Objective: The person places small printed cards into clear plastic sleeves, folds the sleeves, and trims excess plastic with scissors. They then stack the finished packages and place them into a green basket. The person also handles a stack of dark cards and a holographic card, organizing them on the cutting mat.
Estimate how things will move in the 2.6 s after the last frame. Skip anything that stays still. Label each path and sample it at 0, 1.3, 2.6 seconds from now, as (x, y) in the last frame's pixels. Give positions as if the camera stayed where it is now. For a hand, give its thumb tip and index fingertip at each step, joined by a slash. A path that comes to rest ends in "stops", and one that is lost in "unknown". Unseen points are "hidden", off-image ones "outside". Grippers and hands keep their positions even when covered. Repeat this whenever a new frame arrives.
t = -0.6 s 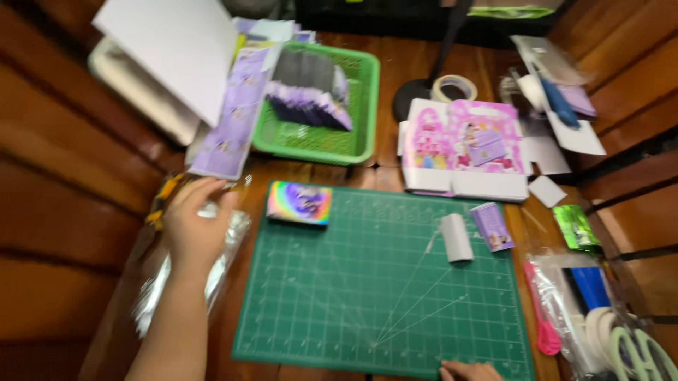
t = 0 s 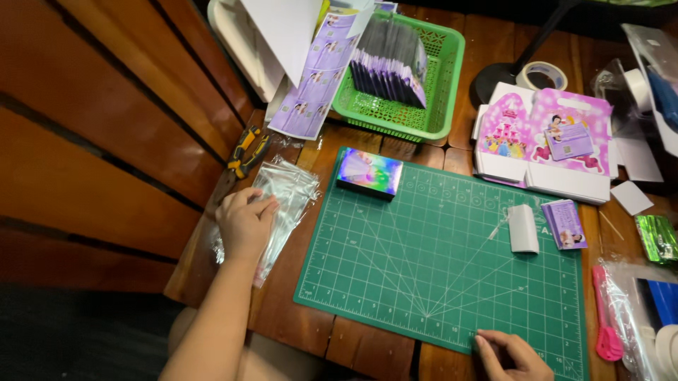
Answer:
clear plastic sleeve: hidden (429, 233) (412, 244)
left hand: (274, 205)/(275, 202) (385, 222)/(377, 215) (452, 273)/(457, 252)
right hand: (480, 335)/(478, 332) (482, 224)/(496, 203) (473, 267)/(479, 249)

